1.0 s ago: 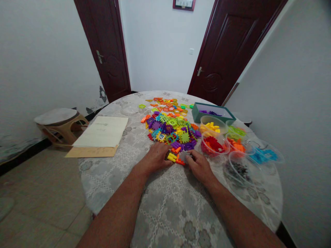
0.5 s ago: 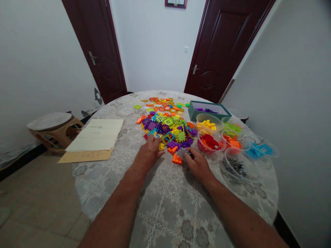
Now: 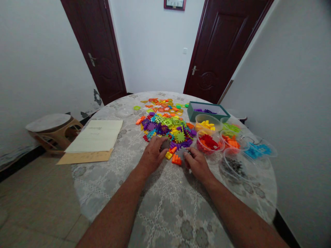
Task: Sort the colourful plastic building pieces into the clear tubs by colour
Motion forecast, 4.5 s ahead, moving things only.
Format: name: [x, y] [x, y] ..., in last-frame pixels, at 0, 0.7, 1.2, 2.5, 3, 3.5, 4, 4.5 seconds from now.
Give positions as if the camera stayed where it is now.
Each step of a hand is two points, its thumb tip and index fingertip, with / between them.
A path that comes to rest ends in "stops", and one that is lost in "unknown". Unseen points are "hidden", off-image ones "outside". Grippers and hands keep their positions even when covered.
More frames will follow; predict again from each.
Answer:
grey gear piece: [182, 153] [187, 153] [237, 160] hidden hidden hidden hidden hidden
orange ridged block: [176, 160] [176, 160] [176, 160] [180, 159] [180, 159] [179, 159] [180, 160] [229, 137]
small orange block: [173, 150] [173, 150] [173, 150] [175, 150] [174, 153] [175, 154] [177, 155] [226, 134]
left hand: [167, 150]/[169, 140] [174, 152]/[177, 145] [164, 149]/[166, 145] [174, 156]/[173, 153] [173, 154]/[174, 156] [174, 158]/[175, 156] [175, 157]/[177, 155] [160, 146]/[162, 144]
right hand: [184, 153]/[182, 153] [190, 153]/[188, 150] [244, 155]/[243, 149] [180, 161]/[177, 157] [179, 161]/[177, 158] [180, 161]/[178, 158] [179, 164]/[178, 150] [224, 140]/[223, 131]

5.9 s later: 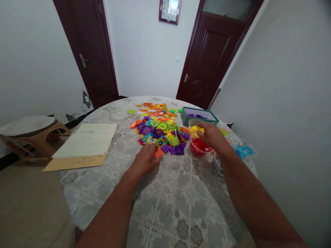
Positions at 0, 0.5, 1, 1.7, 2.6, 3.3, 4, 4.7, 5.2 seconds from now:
orange gear piece: [159, 153] [170, 154] [174, 154] [195, 139] [203, 143] hidden hidden hidden hidden
left hand: [160, 157]/[159, 150] [171, 160]/[173, 149] [173, 162]/[174, 149] [166, 153]/[168, 151] [158, 147]/[158, 147] [153, 146]/[154, 141] [156, 139]/[149, 129] [157, 146]/[155, 142] [166, 158]/[167, 155]
right hand: [199, 131]/[196, 126] [173, 154]/[171, 149] [177, 156]/[175, 149] [199, 144]/[197, 136] [208, 144]/[205, 139] [197, 152]/[189, 148] [175, 161]/[171, 153] [173, 161]/[171, 153] [180, 157]/[177, 152]

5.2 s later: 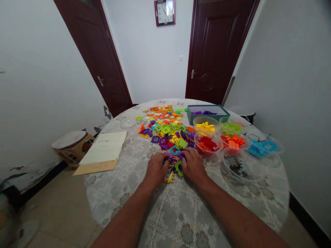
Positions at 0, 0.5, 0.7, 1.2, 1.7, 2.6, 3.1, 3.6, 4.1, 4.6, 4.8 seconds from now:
lime green gear piece: [182, 143] [182, 143] [182, 143] [182, 143] [182, 143] [182, 143] hidden hidden hidden [179, 152] [180, 151]
lime green toothed frame: [179, 168] [181, 170] [181, 168] [183, 162] [178, 162] [176, 159] [175, 158] [174, 157] stops
blue square frame: hidden hidden hidden hidden hidden hidden hidden [169, 155] [170, 162] stops
blue square window piece: hidden [161, 167] [161, 167] [158, 160] [155, 155] [152, 150] hidden hidden hidden [146, 155] [146, 155]
yellow square with white window: [170, 177] [170, 177] [170, 177] [170, 171] [160, 155] hidden hidden hidden hidden hidden hidden
left hand: [169, 160]/[171, 157] [155, 153]/[153, 145] [166, 167]/[168, 157] [166, 176]/[168, 167] [157, 154]/[158, 154] [157, 151]/[157, 146] [158, 151]/[159, 154] [159, 150]/[157, 145] [161, 150]/[159, 145] [163, 154]/[162, 146] [164, 154]/[162, 146]
right hand: [184, 157]/[181, 153] [179, 174]/[181, 167] [180, 174]/[177, 167] [183, 158]/[180, 153] [179, 160]/[175, 153] [179, 159]/[175, 149] [181, 154]/[177, 144] [174, 152]/[173, 148] [187, 150]/[184, 146] [184, 149]/[183, 146] [185, 147]/[184, 145]

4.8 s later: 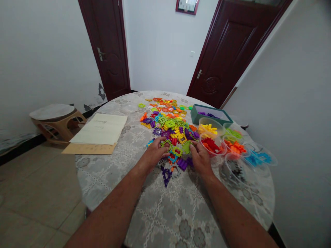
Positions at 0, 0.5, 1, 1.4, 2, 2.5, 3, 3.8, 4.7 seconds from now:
lime green gear piece: [186, 147] [184, 148] [171, 147] [168, 145] [168, 144] [172, 149] [182, 156] hidden hidden
lime green square frame: [165, 144] [166, 144] [163, 144] [164, 144] [165, 143] [171, 149] [180, 155] hidden hidden
lime green toothed frame: [177, 152] [177, 152] [178, 152] [177, 150] [183, 144] [173, 152] [183, 159] hidden hidden
left hand: [170, 148]/[168, 139] [171, 146]/[169, 139] [169, 149]/[168, 138] [166, 147]/[166, 138] [168, 147]/[167, 138] [175, 155]/[176, 142] [181, 161]/[181, 141] [155, 135]/[153, 132] [157, 148]/[159, 140]
right hand: [191, 145]/[189, 142] [189, 146]/[187, 143] [182, 153]/[177, 148] [179, 156]/[177, 152] [183, 152]/[182, 148] [178, 156]/[177, 143] [183, 161]/[182, 161] [245, 128]/[246, 125] [172, 162]/[171, 158]

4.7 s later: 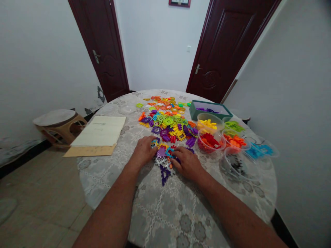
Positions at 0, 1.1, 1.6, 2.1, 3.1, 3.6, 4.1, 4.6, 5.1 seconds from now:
blue square frame: [170, 152] [179, 146] [179, 147] [180, 145] [180, 148] [181, 148] [186, 147] [272, 135] hidden
blue square window piece: hidden [162, 151] [165, 150] [167, 146] [158, 157] [166, 150] [185, 147] [268, 136] hidden
left hand: [156, 147]/[158, 139] [153, 150]/[160, 143] [160, 157]/[166, 144] [166, 153]/[169, 139] [156, 161]/[162, 151] [168, 155]/[169, 146] [178, 157]/[179, 138] [172, 150]/[173, 142] [170, 148]/[170, 142]
right hand: [172, 160]/[171, 155] [180, 154]/[178, 150] [180, 154]/[178, 150] [181, 152]/[179, 149] [184, 150]/[182, 148] [181, 151]/[180, 144] [184, 151]/[183, 142] [271, 138]/[272, 131] [264, 142]/[259, 137]

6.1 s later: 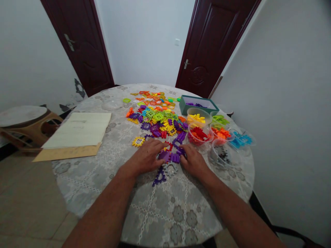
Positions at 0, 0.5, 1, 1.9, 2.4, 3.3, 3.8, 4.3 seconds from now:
light purple square tile: [164, 156] [164, 148] [167, 146] [182, 149] [181, 148] [190, 154] [209, 101] [210, 99]
purple ridged block: [175, 158] [176, 159] [179, 150] [184, 148] [185, 149] [194, 154] [211, 99] [211, 99]
dark purple triangle frame: [160, 176] [160, 176] [160, 176] [161, 172] [160, 175] [182, 156] [206, 103] hidden
left hand: [164, 160]/[170, 148] [162, 154]/[168, 140] [166, 152]/[170, 136] [161, 180]/[166, 170] [152, 180]/[157, 180] [171, 151]/[170, 154] [157, 144]/[158, 144] [157, 144]/[158, 145]
right hand: [182, 156]/[178, 147] [180, 164]/[172, 158] [179, 149]/[176, 146] [179, 150]/[182, 144] [178, 153]/[178, 146] [186, 157]/[184, 152] [202, 99]/[205, 99] [211, 89]/[210, 90]

